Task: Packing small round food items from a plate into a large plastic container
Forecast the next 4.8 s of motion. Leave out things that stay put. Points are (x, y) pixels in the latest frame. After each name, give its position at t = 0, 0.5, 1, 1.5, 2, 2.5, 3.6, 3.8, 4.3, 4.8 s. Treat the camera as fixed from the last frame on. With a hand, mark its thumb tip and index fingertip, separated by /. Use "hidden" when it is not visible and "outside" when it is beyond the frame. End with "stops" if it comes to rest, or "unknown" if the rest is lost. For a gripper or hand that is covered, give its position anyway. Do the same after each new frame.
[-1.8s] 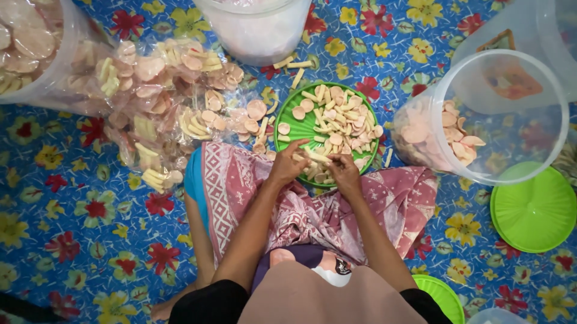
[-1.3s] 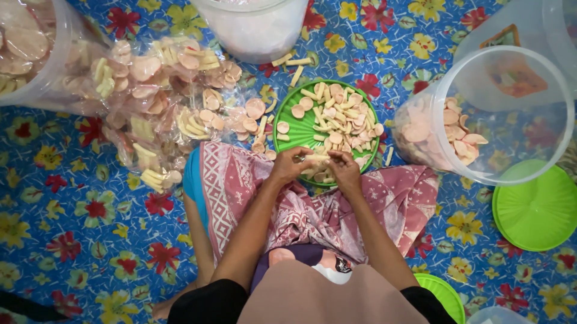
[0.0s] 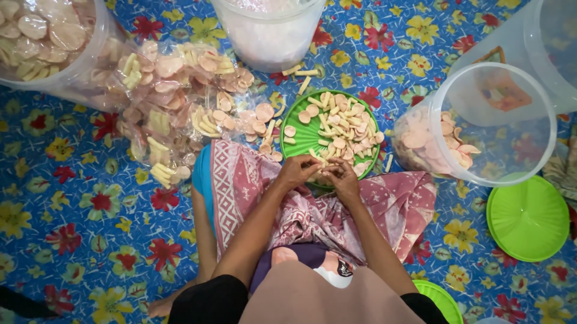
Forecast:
small clear packet of yellow stick crackers: (319, 171) (318, 176) (317, 176) (314, 178) (316, 179) (318, 173) (318, 175) (317, 178) (316, 178) (274, 142)
left hand: (321, 166)/(321, 162) (320, 167)/(320, 163) (320, 160)/(320, 158) (320, 164)/(320, 161) (321, 171)/(321, 165) (322, 167)/(320, 162) (321, 164)/(322, 151) (323, 164)/(321, 161) (319, 165)/(316, 166) (272, 144)/(272, 143)
right hand: (322, 172)/(329, 159) (323, 170)/(330, 158) (322, 166)/(324, 164) (322, 164)/(323, 164) (325, 166)/(323, 166) (327, 168)/(327, 166) (323, 163)/(325, 160) (321, 166)/(322, 162) (321, 169)/(324, 170) (338, 160)/(336, 166)

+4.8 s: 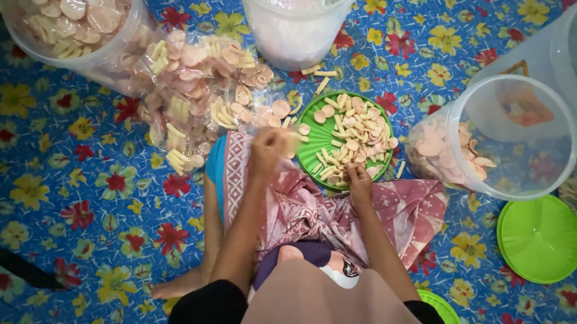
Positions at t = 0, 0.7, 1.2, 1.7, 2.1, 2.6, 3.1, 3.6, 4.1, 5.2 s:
small clear packet of yellow stick crackers: (287, 140) (139, 126) (145, 132) stops
small empty clear plastic bag: hidden hidden hidden (261, 118) (277, 122) (323, 187) (309, 163) (288, 124) stops
left hand: (287, 141)/(287, 140) (218, 111)/(216, 111) (271, 119)/(266, 103) (261, 107)/(260, 105) (270, 114)/(272, 110) (325, 178)/(327, 177) (303, 151)/(306, 144) (309, 150)/(306, 135) (322, 167)/(327, 148) (330, 175)/(328, 167)
right hand: (349, 164)/(347, 169) (341, 164)/(340, 165) (338, 165)/(337, 165) (337, 164)/(336, 163) (337, 164)/(337, 162) (336, 169)/(335, 170) (348, 165)/(350, 165) (347, 166)/(344, 164) (342, 168)/(340, 166) (327, 174)/(328, 172)

